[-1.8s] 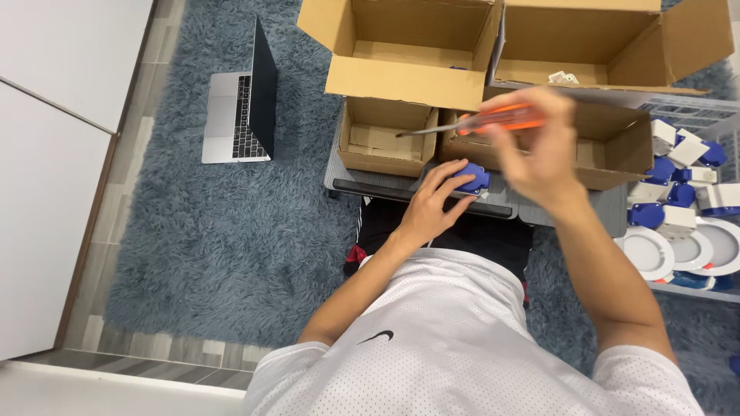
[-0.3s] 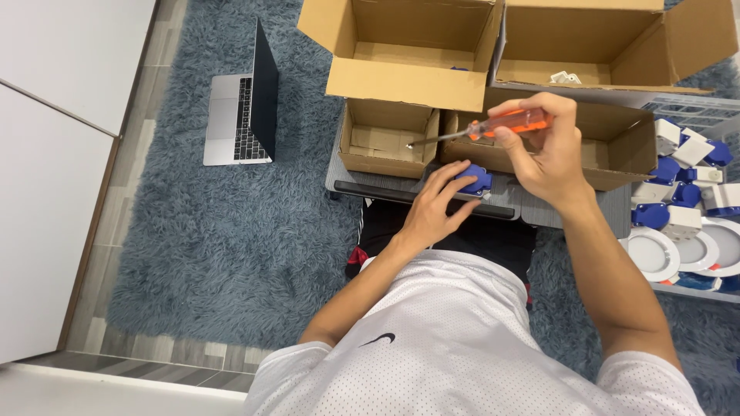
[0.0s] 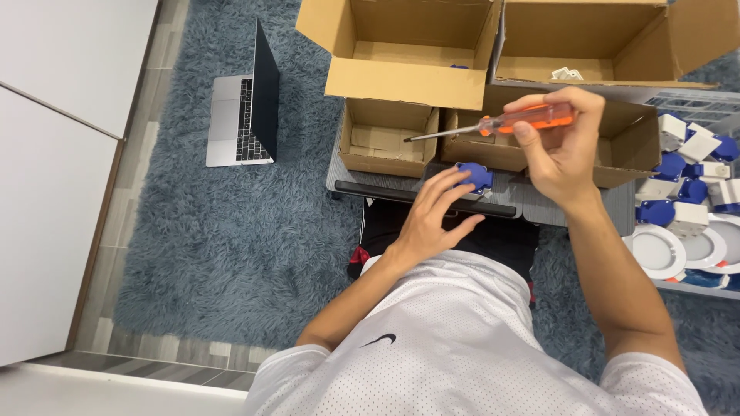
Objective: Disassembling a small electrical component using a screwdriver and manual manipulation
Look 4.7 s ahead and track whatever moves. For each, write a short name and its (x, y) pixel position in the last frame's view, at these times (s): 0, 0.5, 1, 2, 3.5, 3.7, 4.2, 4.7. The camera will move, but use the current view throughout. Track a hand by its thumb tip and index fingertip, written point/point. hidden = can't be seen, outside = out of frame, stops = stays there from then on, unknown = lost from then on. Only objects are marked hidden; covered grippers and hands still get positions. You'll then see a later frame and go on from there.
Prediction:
orange-handled screwdriver: (499, 125) (531, 125) (559, 133) (579, 132) (583, 122) (564, 117) (538, 118) (535, 120)
small metal screw: (407, 140) (414, 145) (417, 147) (420, 149) (496, 166) (490, 164) (489, 165) hidden
left hand: (485, 217)/(476, 184) (415, 151)/(403, 130) (418, 152)/(419, 148) (418, 157)/(416, 149) (476, 205)/(473, 174) (481, 207)/(475, 169) (476, 199)/(467, 163) (476, 199)/(467, 162)
right hand: (516, 121)/(548, 102) (568, 118)/(604, 99) (604, 132)/(646, 104) (640, 128)/(682, 105) (606, 105)/(659, 58) (581, 99)/(621, 55) (548, 119)/(571, 56) (506, 110)/(554, 65)

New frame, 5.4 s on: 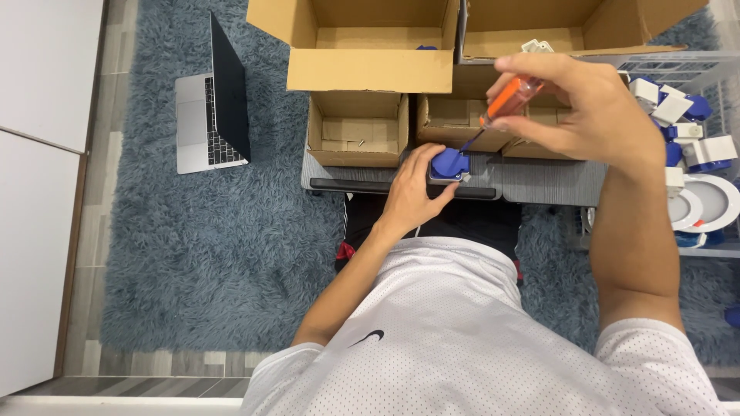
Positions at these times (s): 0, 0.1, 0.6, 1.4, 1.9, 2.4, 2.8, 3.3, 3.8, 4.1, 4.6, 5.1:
right hand: (497, 125)/(498, 65) (486, 115)/(499, 53) (469, 105)/(523, 46) (470, 96)/(505, 41) (516, 107)/(504, 35) (471, 97)/(523, 36) (516, 112)/(509, 46) (471, 96)/(505, 46) (511, 113)/(507, 44) (480, 102)/(507, 44) (507, 118)/(495, 58) (480, 117)/(506, 49)

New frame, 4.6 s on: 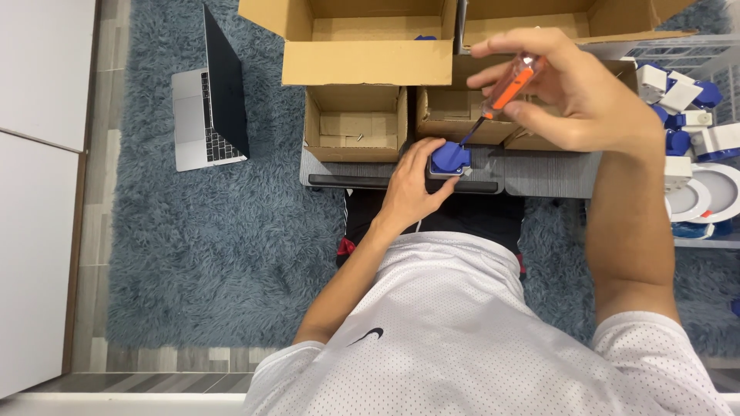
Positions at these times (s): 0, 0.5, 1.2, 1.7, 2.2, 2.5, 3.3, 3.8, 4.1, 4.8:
orange-handled screwdriver: (496, 104) (498, 100) (497, 106) (492, 100) (494, 85) (401, 117) (475, 113) (503, 136) (506, 149) (520, 153)
small metal screw: (360, 138) (360, 138) (360, 138) (360, 138) (360, 138) (360, 138) (375, 118) (380, 141) (378, 155) (379, 163)
left hand: (455, 179)/(443, 142) (455, 178)/(443, 141) (455, 179)/(443, 142) (455, 179)/(442, 142) (445, 180)/(442, 142) (442, 177)/(435, 144) (455, 183)/(447, 163) (370, 151)/(361, 142) (375, 158)/(372, 153) (370, 172)/(369, 163)
right hand: (507, 111)/(494, 48) (479, 110)/(506, 37) (502, 114)/(505, 54) (477, 98)/(522, 48) (515, 65)/(565, 44) (409, 120)/(424, 96) (503, 108)/(531, 98) (541, 134)/(571, 123) (548, 146)/(578, 132) (569, 147)/(588, 136)

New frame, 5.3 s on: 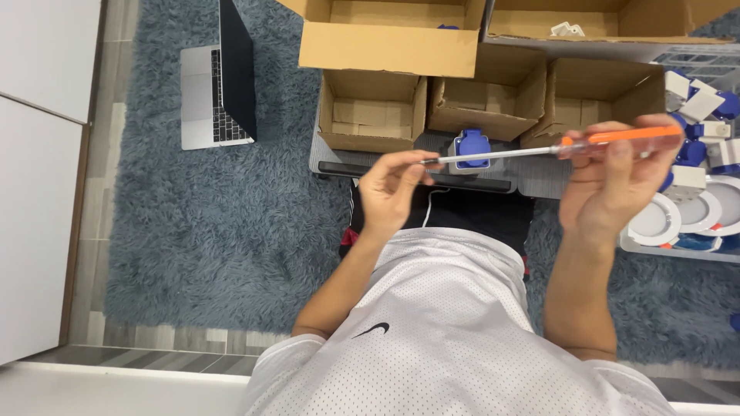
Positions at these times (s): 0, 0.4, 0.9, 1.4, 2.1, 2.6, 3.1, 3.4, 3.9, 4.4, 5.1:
orange-handled screwdriver: (573, 147) (606, 142) (610, 124) (577, 110) (563, 114) (563, 114) (558, 118) (564, 113) (559, 116) stops
small metal screw: (423, 162) (455, 171) (490, 165) (491, 159) hidden hidden hidden hidden hidden hidden hidden
left hand: (422, 168)/(423, 160) (452, 173)/(454, 169) (485, 177)/(476, 139) (477, 171)/(473, 136) stops
right hand: (618, 135)/(643, 126) (651, 120)/(687, 111) (646, 103)/(732, 57) (596, 93)/(657, 45) (566, 115)/(624, 48) (534, 108)/(617, 49) (569, 130)/(610, 53) (543, 110)/(604, 46) (573, 124)/(609, 55) (544, 107)/(606, 53) (547, 130)/(606, 57)

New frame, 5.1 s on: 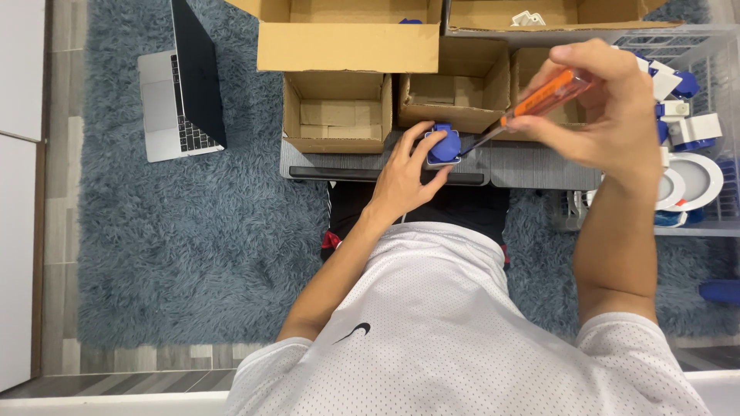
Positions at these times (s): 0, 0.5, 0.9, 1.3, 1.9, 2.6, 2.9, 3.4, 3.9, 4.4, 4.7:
orange-handled screwdriver: (518, 114) (516, 117) (517, 117) (517, 122) (518, 122) (516, 120) (511, 124) (513, 119) (507, 126) (513, 117) (514, 118)
right hand: (510, 126)/(558, 51) (520, 124)/(553, 55) (521, 130)/(556, 60) (494, 120)/(562, 71) (536, 129)/(548, 65) (483, 126)/(554, 66) (539, 130)/(543, 65) (496, 120)/(547, 63) (526, 134)/(532, 82) (493, 119)/(537, 64) (480, 136)/(541, 68)

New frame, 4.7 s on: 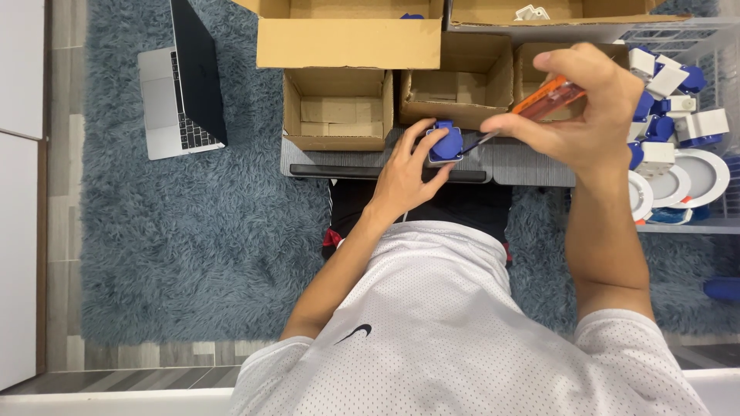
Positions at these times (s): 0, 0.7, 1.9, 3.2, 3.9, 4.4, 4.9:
orange-handled screwdriver: (517, 114) (519, 116) (514, 107) (405, 117) (494, 98) (523, 119) (534, 120)
small metal screw: hidden hidden hidden hidden (364, 102) (366, 127) (371, 134)
left hand: (451, 165)/(445, 130) (452, 164)/(445, 130) (437, 168)/(442, 132) (450, 162)/(432, 139) (373, 146)/(372, 141) (375, 138)/(373, 120) (377, 140)/(380, 128)
right hand: (482, 133)/(545, 63) (502, 119)/(543, 61) (560, 104)/(613, 59) (421, 114)/(439, 96) (541, 93)/(576, 85) (584, 117)/(616, 103) (603, 116)/(629, 95)

